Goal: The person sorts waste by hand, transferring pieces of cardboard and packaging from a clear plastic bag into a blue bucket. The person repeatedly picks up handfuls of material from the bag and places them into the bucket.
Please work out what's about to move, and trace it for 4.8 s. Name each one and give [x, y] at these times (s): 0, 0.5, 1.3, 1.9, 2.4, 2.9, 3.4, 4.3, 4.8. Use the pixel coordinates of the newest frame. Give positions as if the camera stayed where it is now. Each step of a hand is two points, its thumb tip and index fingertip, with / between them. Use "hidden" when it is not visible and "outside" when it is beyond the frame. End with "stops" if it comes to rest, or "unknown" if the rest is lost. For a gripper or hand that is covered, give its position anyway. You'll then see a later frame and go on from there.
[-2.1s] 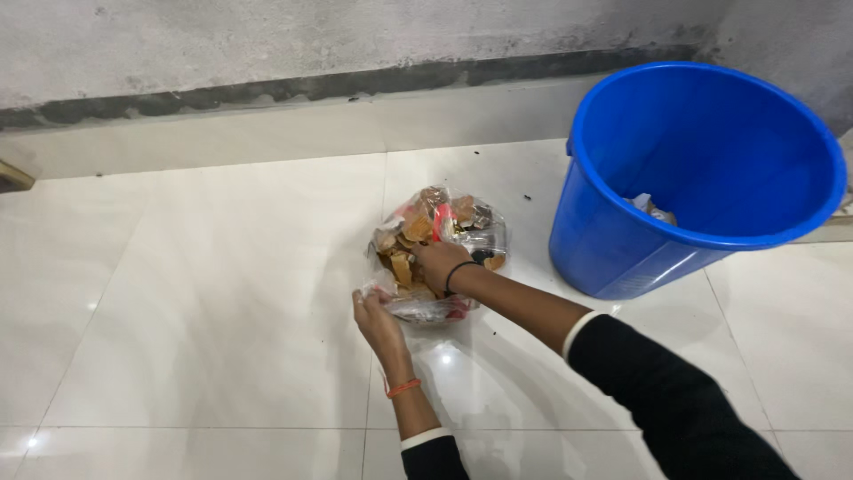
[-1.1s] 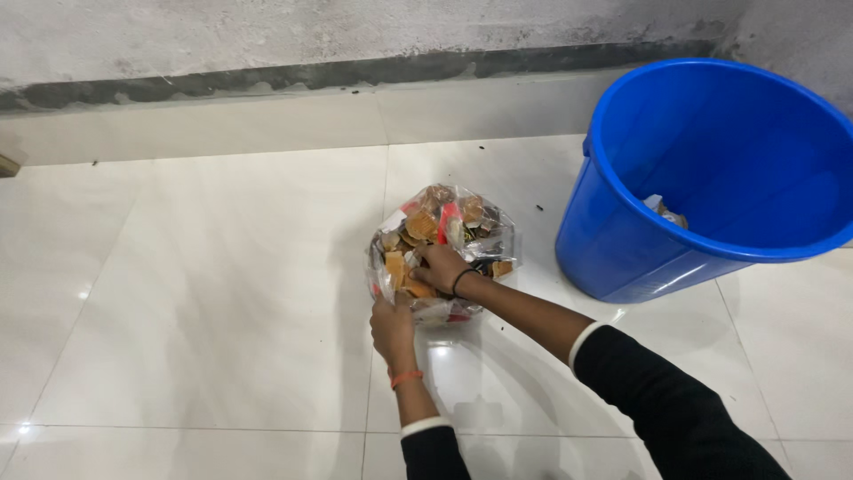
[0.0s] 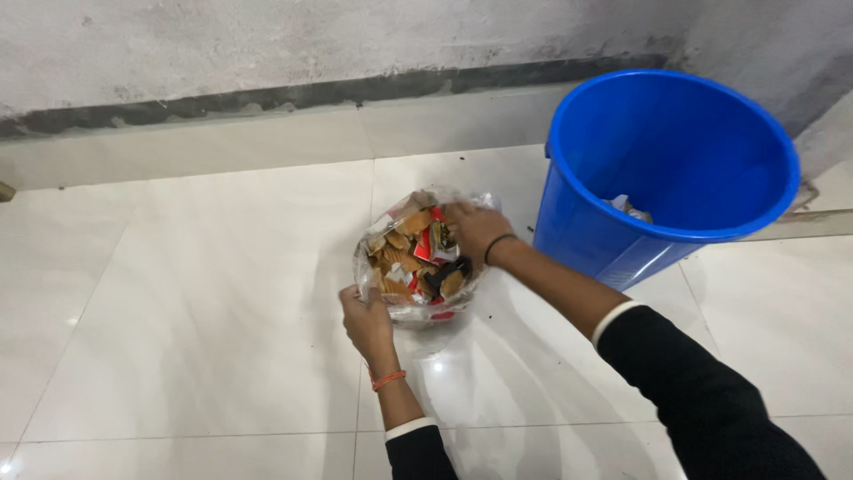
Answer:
blue plastic bucket: [662, 176] [662, 176] [684, 225] [694, 249] [697, 248] [691, 242] [699, 241] [658, 183] [658, 183]
white and pink wrapper with scraps: hidden hidden hidden hidden hidden hidden hidden [546, 167] [400, 254]
left hand: [374, 286]/[361, 289] [441, 248]/[413, 236] [549, 235]/[540, 173] [548, 240]/[553, 176] [550, 240]/[555, 177] [546, 239]/[548, 175] [556, 240]/[560, 173] [521, 222]/[506, 202] [396, 294]/[349, 293]
right hand: [451, 236]/[449, 208] [479, 206]/[473, 192] [624, 307]/[611, 298] [579, 296]/[580, 293] [579, 304]/[569, 295] [624, 250]/[626, 238] [610, 241]/[617, 225] [580, 175]/[577, 163] [419, 258]/[414, 244]

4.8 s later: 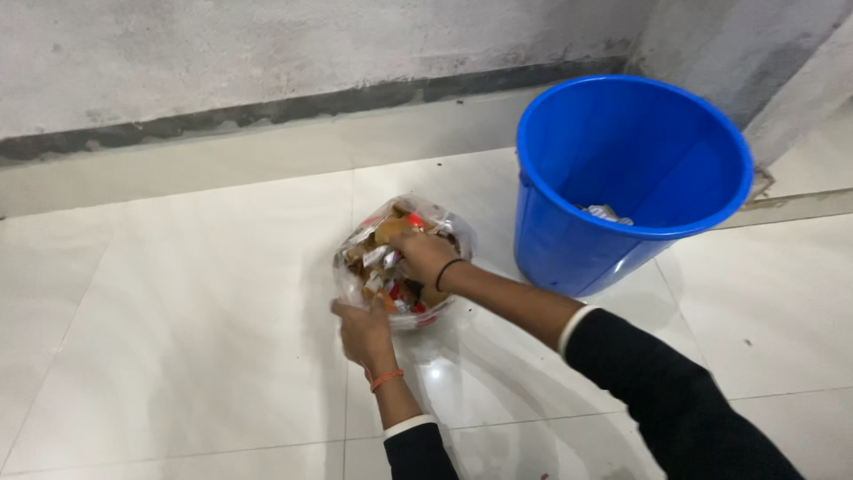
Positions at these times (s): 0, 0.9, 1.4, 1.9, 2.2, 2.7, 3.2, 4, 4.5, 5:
blue plastic bucket: [624, 181] [624, 181] [617, 174] [622, 228] [607, 234] [587, 255] [601, 239] [633, 177] stops
white and pink wrapper with scraps: [382, 260] [382, 281] stops
handful of beige cardboard scraps: hidden hidden hidden hidden hidden hidden [578, 240] [504, 195] [399, 243] [412, 248]
left hand: [379, 299]/[332, 301] [364, 284]/[328, 277] [573, 220]/[569, 196] [548, 271]/[544, 267] [571, 263]/[569, 258] [607, 263]/[620, 239] [593, 246]/[589, 247] [490, 196]/[491, 184] [402, 254]/[382, 230] [423, 229]/[423, 221]
right hand: [400, 262]/[394, 249] [401, 292]/[381, 279] [588, 235]/[587, 194] [626, 353]/[620, 348] [610, 360]/[596, 344] [604, 394]/[611, 387] [597, 371]/[605, 363] [546, 244]/[546, 193] [430, 275]/[417, 256] [497, 257]/[483, 231]

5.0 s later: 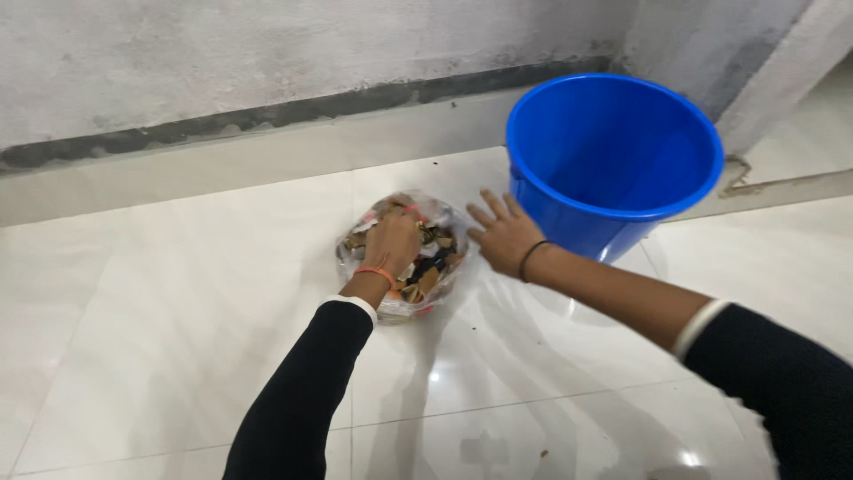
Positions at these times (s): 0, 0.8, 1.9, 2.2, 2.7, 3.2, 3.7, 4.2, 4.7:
blue plastic bucket: [609, 168] [614, 198] [576, 285] [568, 288] [608, 252] [612, 180] [594, 121] stops
handful of beige cardboard scraps: [404, 247] [385, 271] stops
white printed paper scrap: [606, 214] [606, 214] hidden hidden [606, 210] [627, 125] [616, 112] [544, 98] [382, 252]
brown corrugated cardboard scraps: hidden hidden hidden hidden hidden hidden [602, 136] [519, 128] [357, 262]
left hand: [414, 229]/[414, 221] [538, 220]/[530, 218] [555, 218]/[563, 202] [550, 210]/[555, 201] [563, 186]/[555, 183] [555, 139]/[557, 141] [597, 112]/[596, 112] [499, 102]/[500, 109] [366, 258]/[361, 254]
right hand: [484, 254]/[471, 230] [579, 269]/[573, 255] [560, 232]/[567, 204] [569, 227]/[575, 212] [614, 205]/[615, 201] [652, 127]/[640, 98] [622, 119]/[621, 73] [544, 104]/[546, 58] [379, 259]/[366, 236]

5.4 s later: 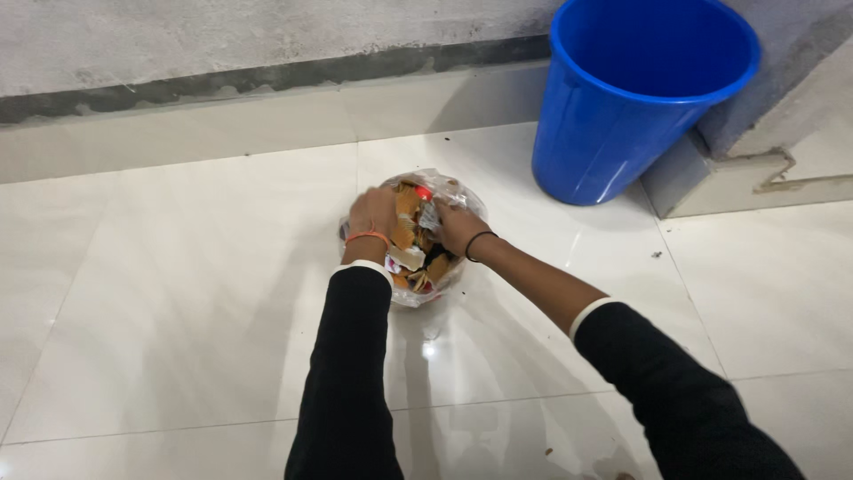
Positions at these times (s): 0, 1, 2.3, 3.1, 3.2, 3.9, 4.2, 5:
blue plastic bucket: [640, 91] [647, 81] [639, 228] [610, 251] [610, 253] [608, 240] [627, 222] [669, 125]
white printed paper scrap: [429, 216] [447, 221] stops
orange cardboard piece: hidden hidden hidden [598, 204] [602, 179] [608, 167] [617, 158] [663, 85]
long black scrap: hidden hidden hidden hidden hidden hidden [594, 204] [626, 55]
left hand: [385, 202]/[387, 202] [601, 134]/[615, 118] [578, 211]/[566, 221] [562, 215]/[568, 182] [567, 211]/[567, 186] [601, 219]/[582, 186] [607, 195]/[584, 178] [629, 83]/[641, 75]
right hand: [433, 230]/[433, 194] [635, 146]/[630, 123] [578, 246]/[584, 204] [598, 193]/[612, 192] [610, 186]/[622, 183] [616, 163]/[633, 171] [610, 159]/[621, 152] [679, 81]/[670, 75]

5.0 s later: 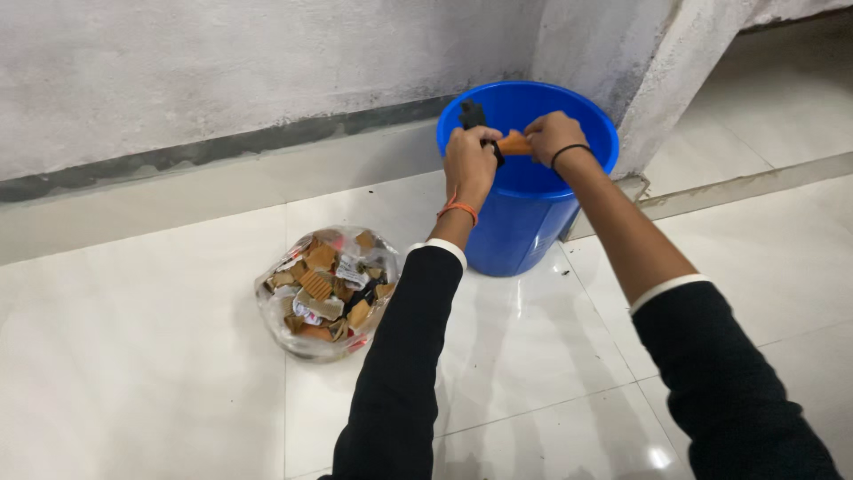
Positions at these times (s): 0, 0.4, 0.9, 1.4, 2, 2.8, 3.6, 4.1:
blue plastic bucket: [525, 176] [525, 176] [525, 176] [525, 176] [525, 176] [534, 174] [532, 271] [551, 266]
orange cardboard piece: [513, 144] [422, 178] [347, 266] [341, 273] stops
long black scrap: [477, 125] [392, 201] [313, 289] stops
left hand: [489, 143]/[497, 137] [402, 189]/[401, 188] [324, 283]/[320, 277] [325, 281]/[316, 274] [341, 258]/[333, 250] [498, 183]/[501, 158] [486, 245]/[481, 245] [503, 249]/[493, 250]
right hand: [531, 138]/[526, 133] [446, 181]/[448, 165] [364, 276]/[364, 262] [368, 273]/[353, 246] [377, 243]/[365, 201] [509, 175]/[509, 175] [531, 251]/[533, 242] [528, 247]/[532, 234]

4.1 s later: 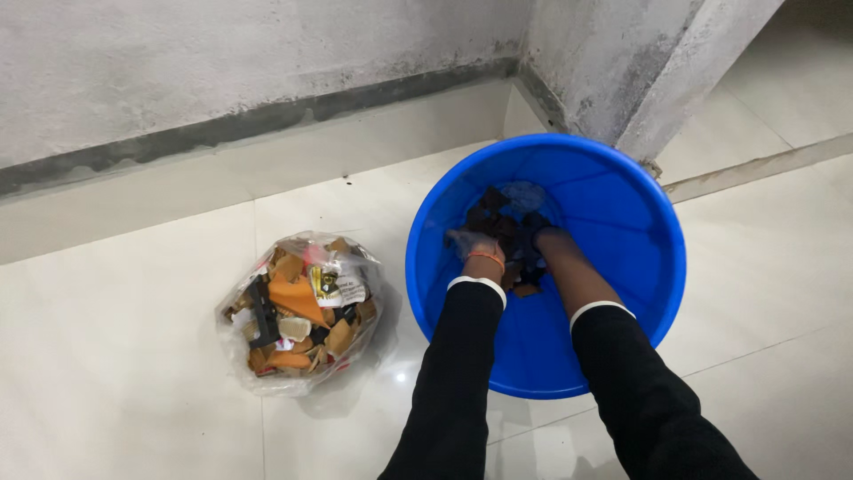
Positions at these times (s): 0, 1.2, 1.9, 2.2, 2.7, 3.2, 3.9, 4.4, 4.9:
blue plastic bucket: [545, 265] [538, 224] [532, 187] [532, 187] [532, 187] [532, 187] [530, 194] [541, 240] [549, 278]
crumpled white paper with red strip: [524, 197] [515, 178] [452, 118] [326, 199] [304, 268] stops
crumpled whitish wrapper: [465, 241] hidden [383, 203] [332, 260] [279, 318] [277, 341] [273, 382] stops
left hand: [491, 247]/[480, 247] [490, 164]/[493, 163] [381, 174]/[392, 167] [292, 263]/[279, 252] [289, 294]/[281, 284] [296, 273]/[289, 265] [500, 205]/[486, 178] [430, 177]/[427, 128] [438, 205]/[470, 145]
right hand: [519, 242]/[523, 225] [521, 177]/[522, 173] [470, 116]/[474, 107] [335, 194]/[334, 190] [322, 270]/[315, 262] [337, 268]/[329, 251] [534, 288]/[511, 254] [524, 325]/[518, 302] [479, 276]/[454, 247]

